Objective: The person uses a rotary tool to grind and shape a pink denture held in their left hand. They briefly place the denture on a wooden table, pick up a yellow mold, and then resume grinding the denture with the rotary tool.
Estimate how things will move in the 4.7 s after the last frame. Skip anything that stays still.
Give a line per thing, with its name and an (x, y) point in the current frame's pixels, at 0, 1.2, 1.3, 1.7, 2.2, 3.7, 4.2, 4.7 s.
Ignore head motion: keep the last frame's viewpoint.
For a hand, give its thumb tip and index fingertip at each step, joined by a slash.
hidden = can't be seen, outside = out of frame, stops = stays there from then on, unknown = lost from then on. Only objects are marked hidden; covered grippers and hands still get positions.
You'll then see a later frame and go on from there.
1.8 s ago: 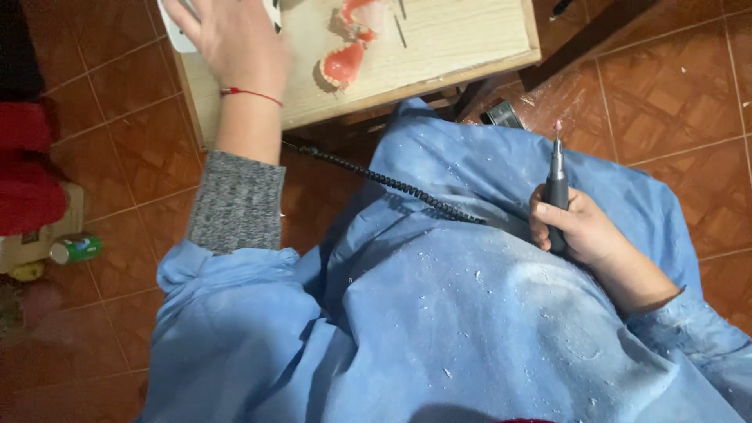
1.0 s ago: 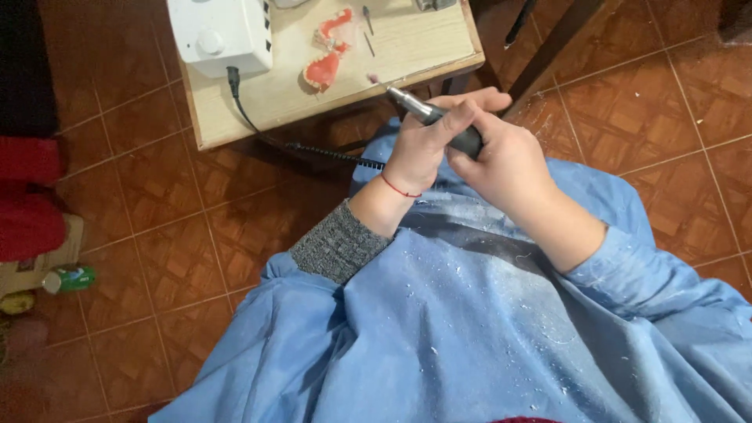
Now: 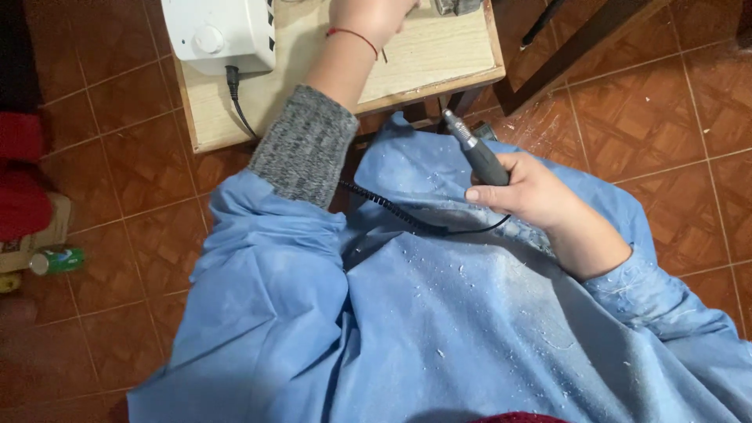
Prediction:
gray corded rotary handpiece: (482, 159) (507, 148) (492, 152) (481, 168) (479, 171) (542, 158) (536, 177) (570, 170)
pink full denture with white teeth: (354, 70) (354, 70) (354, 70) (354, 70) (354, 70) (354, 70) (330, 69) (516, 177)
thin metal bur: (384, 54) hidden hidden (450, 131) (450, 138) (577, 87) (562, 133) (606, 147)
left hand: outside/(396, 15) (430, 77)/(437, 63) (426, 87)/(435, 76) (430, 115)/(419, 111) (444, 117)/(430, 122) unknown
right hand: (468, 198)/(480, 194) (475, 179)/(479, 159) (464, 182)/(467, 144) (456, 194)/(456, 152) (456, 197)/(454, 160) (527, 155)/(531, 150) (519, 163)/(507, 161) (519, 169)/(518, 162)

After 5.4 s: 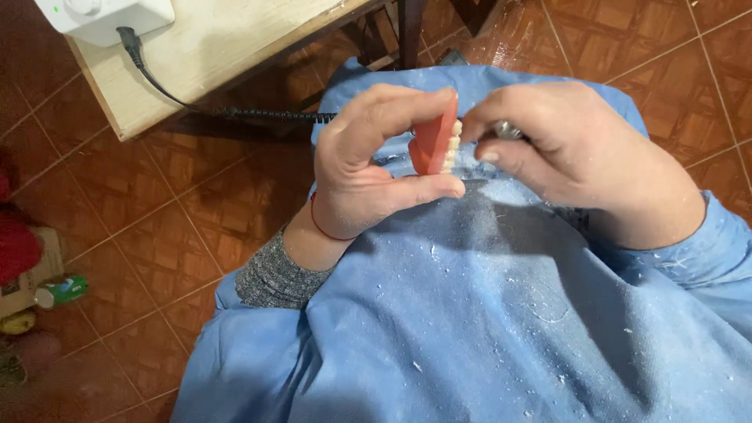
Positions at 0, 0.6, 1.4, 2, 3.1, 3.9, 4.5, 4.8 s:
gray corded rotary handpiece: (509, 129) (487, 132) (485, 135) (483, 138) (484, 136) (488, 135) (491, 131) (499, 139)
pink full denture with white teeth: (436, 139) (418, 142) (425, 140) (426, 145) (426, 144) (428, 144) (427, 144) (434, 165)
thin metal bur: (516, 107) (472, 137) (471, 140) (468, 144) (468, 143) (469, 141) (471, 136) (482, 150)
left hand: (462, 188)/(446, 103) (464, 192)/(449, 105) (465, 192)/(451, 102) (461, 192)/(449, 109) (460, 192)/(449, 113) (459, 191)/(448, 110) (460, 187)/(450, 108) (452, 224)/(464, 138)
right hand: (476, 152)/(473, 124) (456, 163)/(491, 135) (452, 162)/(480, 132) (449, 166)/(487, 135) (449, 175)/(484, 134) (449, 169)/(497, 134) (454, 171)/(499, 129) (469, 190)/(504, 138)

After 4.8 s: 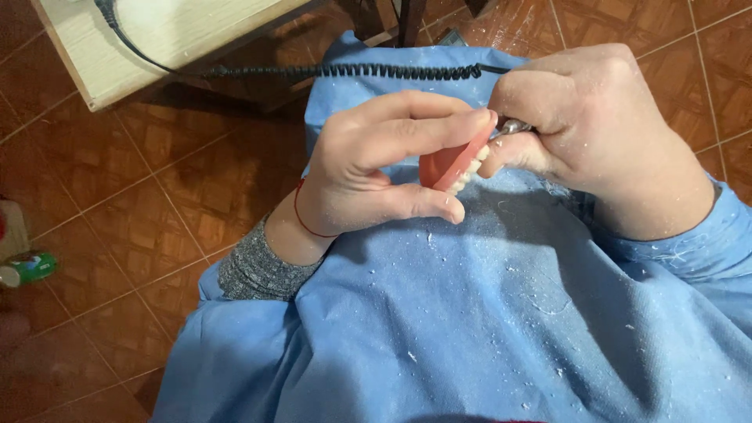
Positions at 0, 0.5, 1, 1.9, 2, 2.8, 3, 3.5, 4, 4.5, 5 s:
gray corded rotary handpiece: (515, 126) (510, 133) (508, 134) (501, 127) (500, 128) (493, 128) (492, 129) (490, 129) (493, 129) (497, 126) (493, 134)
pink full denture with white teeth: (456, 159) (456, 160) (453, 160) (447, 141) (449, 141) (444, 131) stops
thin metal bur: (495, 137) (492, 145) (490, 144) (482, 134) (482, 133) (476, 133) (477, 134) (474, 134) (473, 134) (477, 132) (476, 140)
left hand: (463, 218)/(483, 126) (461, 220)/(475, 134) (459, 224)/(479, 130) (474, 196)/(469, 100) (472, 193)/(470, 100) (474, 189)/(459, 80) (475, 187)/(464, 83) (473, 181)/(465, 79) (474, 180)/(463, 85) (474, 181)/(468, 82) (474, 192)/(465, 84)
right hand: (480, 180)/(519, 124) (474, 182)/(527, 132) (469, 182)/(525, 132) (463, 164)/(502, 124) (461, 162)/(501, 124) (463, 164)/(502, 128) (460, 159)/(492, 126) (461, 158)/(494, 127) (464, 156)/(497, 124) (457, 161)/(494, 122) (460, 166)/(492, 132)

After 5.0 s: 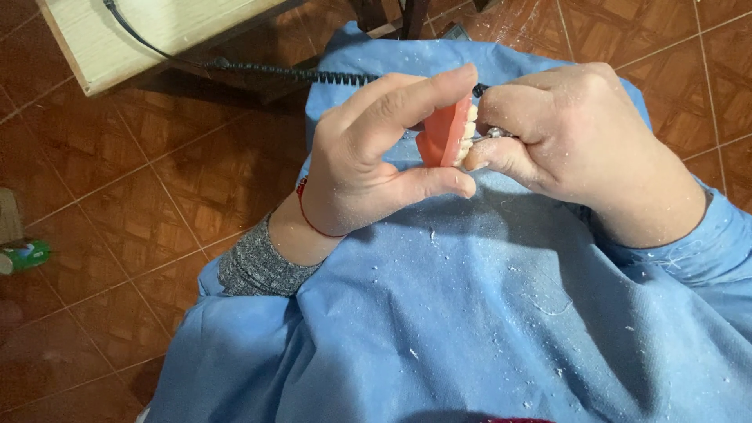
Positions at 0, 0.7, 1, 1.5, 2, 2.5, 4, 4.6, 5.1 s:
gray corded rotary handpiece: (496, 133) (492, 123) (494, 122) (517, 112) (502, 143) (496, 149) stops
pink full denture with white teeth: (447, 132) (442, 130) (442, 130) (429, 131) (445, 167) (441, 178) (441, 149) stops
thin metal bur: (478, 139) (471, 129) (472, 128) (474, 141) (476, 154) (474, 160) (473, 152) stops
left hand: (476, 191)/(468, 82) (464, 175)/(460, 84) (468, 175)/(462, 80) (423, 135)/(445, 110) (442, 140)/(450, 150) (452, 147)/(447, 165) (445, 157)/(441, 140) (436, 160)/(442, 145) (434, 158)/(440, 143)
right hand: (462, 165)/(494, 131) (458, 154)/(500, 118) (457, 151)/(508, 118) (474, 157)/(522, 109) (475, 183)/(528, 126) (475, 189)/(533, 132) (468, 179)/(510, 135) (467, 185)/(506, 136) (459, 184)/(507, 134)

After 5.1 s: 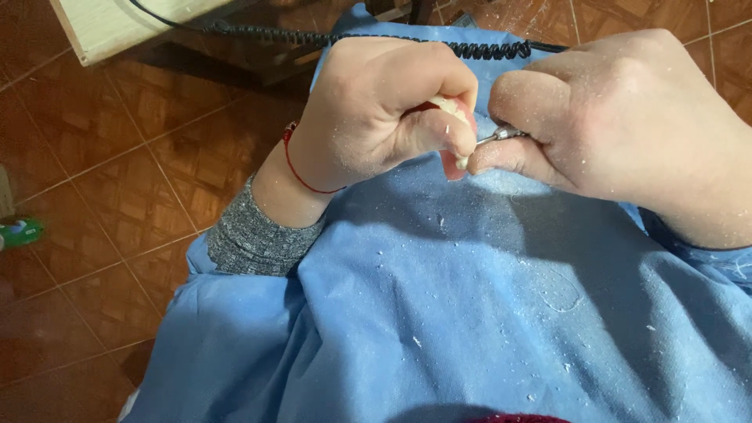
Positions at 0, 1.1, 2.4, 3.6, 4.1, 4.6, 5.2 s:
gray corded rotary handpiece: (506, 133) (506, 125) (506, 127) (505, 120) (507, 131) (502, 139) (580, 88)
pink full denture with white teeth: (458, 132) (459, 126) (444, 164) (440, 154) (442, 169) (437, 178) (471, 80)
thin metal bur: (483, 141) (481, 132) (481, 142) (478, 133) (481, 147) (478, 156) (558, 94)
left hand: (453, 139)/(455, 125) (468, 139)/(452, 121) (470, 109)/(453, 164) (469, 103)/(444, 159) (475, 113)/(449, 161) (473, 129)/(457, 170) (481, 111)/(467, 79)
right hand: (471, 171)/(524, 120) (475, 168)/(526, 117) (487, 169)/(542, 101) (481, 163)/(552, 97) (485, 172)/(551, 104) (479, 181)/(547, 109) (502, 103)/(517, 60)

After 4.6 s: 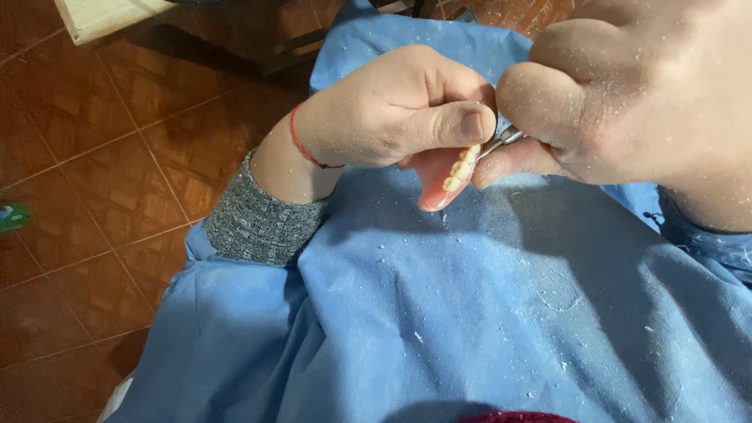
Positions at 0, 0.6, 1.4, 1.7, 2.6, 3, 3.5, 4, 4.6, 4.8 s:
gray corded rotary handpiece: (512, 134) (595, 84) (547, 97) (548, 96) (536, 95) (536, 96) (537, 96) (539, 95) (534, 104) (539, 104)
pink full denture with white teeth: (448, 170) (486, 71) (488, 76) (488, 80) (480, 71) (483, 71) (481, 68) (483, 70) (488, 78) (488, 76)
thin metal bur: (486, 150) (572, 90) (520, 103) (523, 102) (514, 101) (513, 103) (513, 102) (514, 103) (514, 113) (515, 114)
left hand: (489, 121)/(467, 164) (496, 103)/(482, 69) (502, 152)/(517, 23) (505, 151)/(512, 21) (502, 150)/(493, 11) (507, 151)/(488, 9) (507, 145)/(494, 16) (506, 144)/(497, 13) (503, 160)/(505, 20) (503, 157)/(504, 17)
right hand: (487, 176)/(560, 104) (514, 97)/(532, 53) (505, 146)/(569, 84) (497, 147)/(561, 86) (487, 135)/(558, 88) (490, 134)/(548, 87) (492, 126)/(558, 85) (493, 129)/(561, 85) (493, 147)/(535, 96) (495, 148)/(534, 93)

